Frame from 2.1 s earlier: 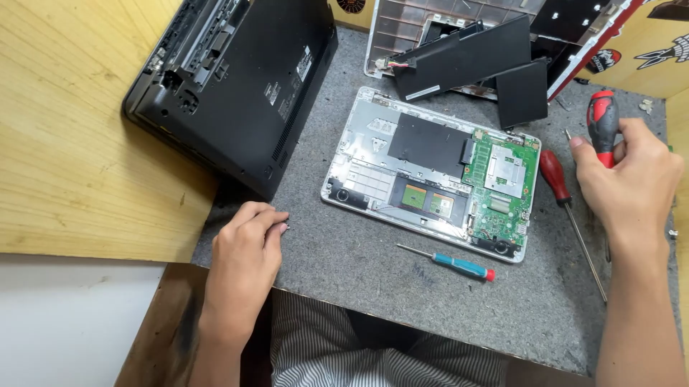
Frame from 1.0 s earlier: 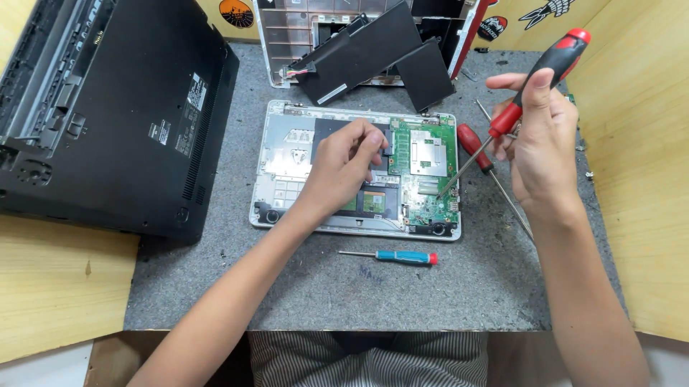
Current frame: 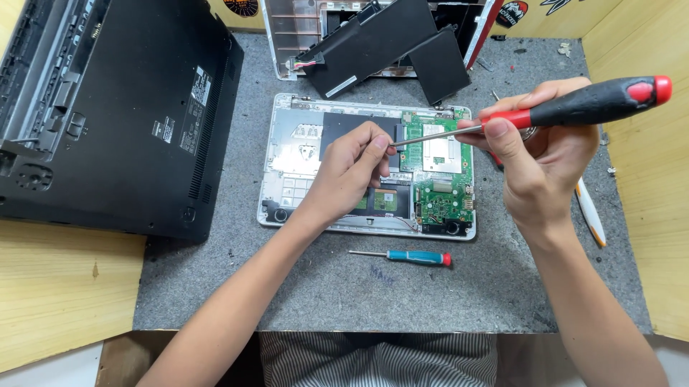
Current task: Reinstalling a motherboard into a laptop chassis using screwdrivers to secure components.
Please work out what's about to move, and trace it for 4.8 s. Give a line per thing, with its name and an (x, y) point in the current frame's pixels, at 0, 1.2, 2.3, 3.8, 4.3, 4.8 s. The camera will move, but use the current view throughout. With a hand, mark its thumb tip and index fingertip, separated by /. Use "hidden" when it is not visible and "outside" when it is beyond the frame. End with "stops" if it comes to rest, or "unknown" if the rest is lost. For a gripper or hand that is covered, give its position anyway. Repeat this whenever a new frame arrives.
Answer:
large red and black screwdriver: (536, 115) (524, 109) (506, 113) (442, 76) (434, 77) (457, 81)
tiny screw: (391, 145) (405, 154) (403, 159) hidden hidden hidden
left hand: (384, 139)/(390, 158) (395, 164)/(399, 164) (395, 171)/(401, 167) (422, 146)/(419, 120) (422, 150)/(420, 118) (423, 143)/(422, 139)
right hand: (490, 114)/(530, 101) (482, 108)/(512, 99) (463, 118)/(491, 105) (400, 103)/(429, 92) (403, 112)/(406, 85) (402, 103)/(423, 82)

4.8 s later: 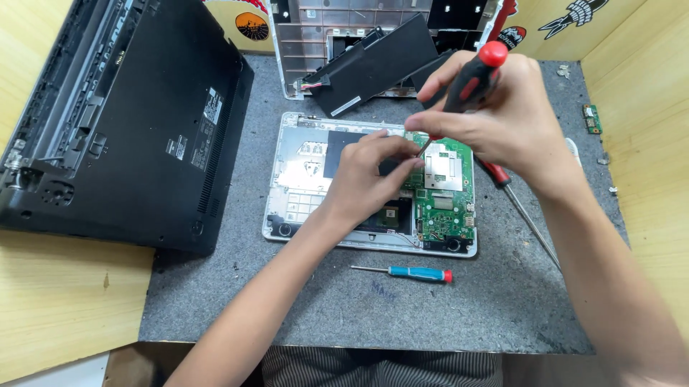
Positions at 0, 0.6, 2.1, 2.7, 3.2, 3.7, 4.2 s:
large red and black screwdriver: (454, 104) (442, 109) (432, 97) (443, 166) (520, 138) (547, 141) (539, 161)
left hand: (423, 161)/(422, 157) (422, 167)/(419, 155) (270, 160)/(285, 155) (224, 279)/(227, 264) (232, 270)/(236, 264) (393, 178)/(404, 187) (384, 160)/(391, 185)
right hand: (402, 124)/(422, 105) (394, 136)/(434, 125) (415, 103)/(412, 106) (435, 168)/(428, 167) (510, 135)/(499, 134) (545, 135)/(533, 131) (515, 157)/(513, 149)

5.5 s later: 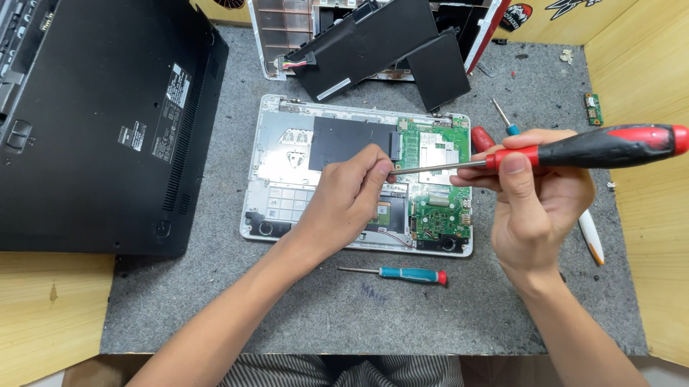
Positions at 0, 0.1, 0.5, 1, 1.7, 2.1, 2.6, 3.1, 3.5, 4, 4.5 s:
large red and black screwdriver: (541, 156) (539, 157) (556, 146) (519, 155) (505, 160) (495, 191) (480, 198) (482, 195) (476, 179) (468, 186) (464, 203)
tiny screw: (391, 173) (391, 174) (416, 204) (421, 234) (418, 233) (416, 233) hidden hidden hidden hidden hidden
left hand: (386, 163)/(386, 185) (388, 165)/(391, 185) (388, 170)/(398, 172) (408, 226)/(407, 205) (407, 225)/(405, 205) (409, 221)/(404, 208) (443, 238)/(426, 234) (438, 239)/(436, 222) (431, 227)/(436, 227) (434, 246)/(433, 225) (435, 244)/(438, 220)
right hand: (506, 154)/(510, 143) (507, 155)/(505, 144) (544, 142)/(532, 143) (489, 160)/(486, 166) (477, 165)/(478, 169) (463, 201)/(467, 199) (429, 218)/(462, 202) (445, 234)/(473, 196) (459, 211)/(441, 160) (444, 223)/(452, 188) (453, 235)/(465, 180)

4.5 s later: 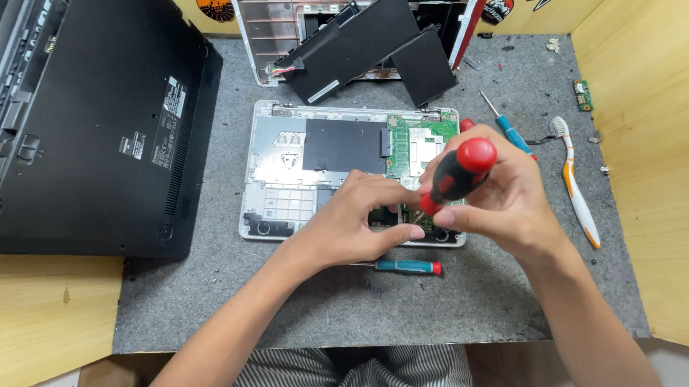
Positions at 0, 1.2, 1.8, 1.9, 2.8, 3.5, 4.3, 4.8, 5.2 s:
large red and black screwdriver: (444, 190) (448, 173) (457, 181) (449, 183) (435, 189) (460, 192) (448, 233) (494, 143) (482, 175)
left hand: (423, 233)/(426, 211) (415, 214)/(425, 220) (430, 237)/(414, 217) (423, 221)/(410, 223) (424, 227)/(428, 227) (421, 226)/(426, 231) (419, 230)/(412, 244) (314, 202)/(328, 186) (203, 304)/(199, 284)
right hand: (434, 222)/(444, 169) (459, 201)/(433, 152) (422, 207)/(401, 172) (423, 210)/(399, 174) (445, 207)/(420, 176) (422, 227)/(452, 197) (395, 250)/(430, 240) (487, 150)/(466, 164) (468, 171)/(488, 191)

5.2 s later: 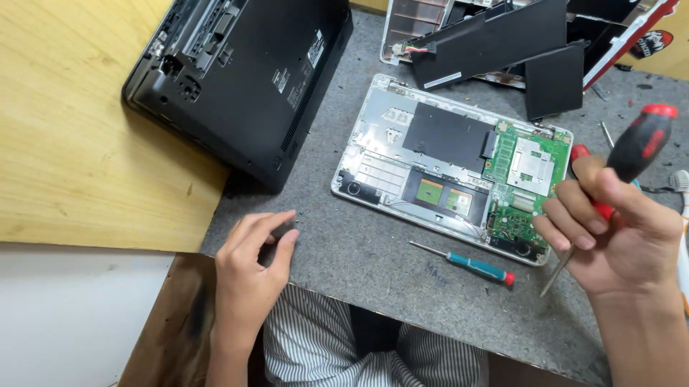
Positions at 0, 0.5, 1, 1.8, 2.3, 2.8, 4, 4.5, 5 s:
large red and black screwdriver: (611, 188) (665, 196) outside (674, 228) (662, 227) (654, 230) outside outside outside
tiny screw: hidden hidden hidden (506, 153) (504, 150) (501, 152) (568, 234) (559, 235) (544, 219)
left hand: (293, 233)/(294, 215) (297, 223)/(298, 218) (476, 179)/(467, 192) (510, 141)/(493, 163) (508, 141)/(492, 161) (506, 139)/(490, 160) (522, 247)/(527, 232) (523, 249)/(530, 237) (529, 238)/(541, 217)
right hand: (601, 179)/(608, 206) (640, 157)/(608, 187) outside/(646, 186) (686, 221)/(596, 199) (667, 219)/(592, 195) (652, 222)/(587, 197) outside/(645, 211) (685, 169)/(622, 214) outside/(650, 202)

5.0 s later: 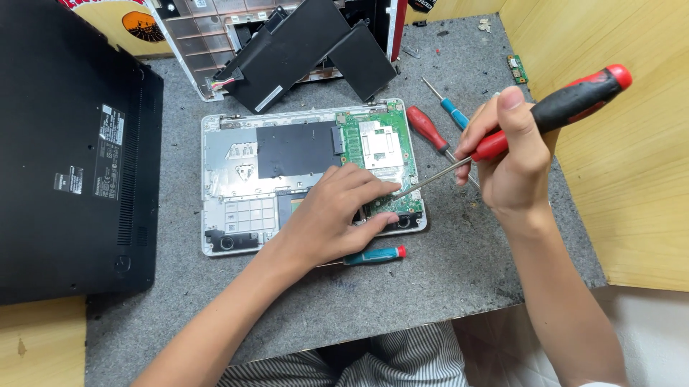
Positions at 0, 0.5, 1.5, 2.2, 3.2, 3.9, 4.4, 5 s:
large red and black screwdriver: (514, 133) (507, 135) (491, 174) (494, 140) (498, 139) (511, 135) (499, 138) (493, 142)
tiny screw: (394, 198) (378, 188) (370, 193) (372, 189) (375, 190) (397, 194) (411, 207) (411, 208)
left hand: (396, 217)/(398, 193) (382, 194)/(388, 189) (371, 196)/(375, 193) (375, 195)/(379, 185) (373, 193)/(377, 194) (380, 199)/(377, 195) (397, 232)/(394, 215) (397, 231)/(395, 214)
right hand: (509, 90)/(463, 146) (517, 91)/(460, 143) (476, 146)/(435, 182) (474, 112)/(441, 157) (481, 110)/(446, 156) (483, 104)/(458, 151) (461, 114)/(453, 160) (452, 121)/(450, 165)

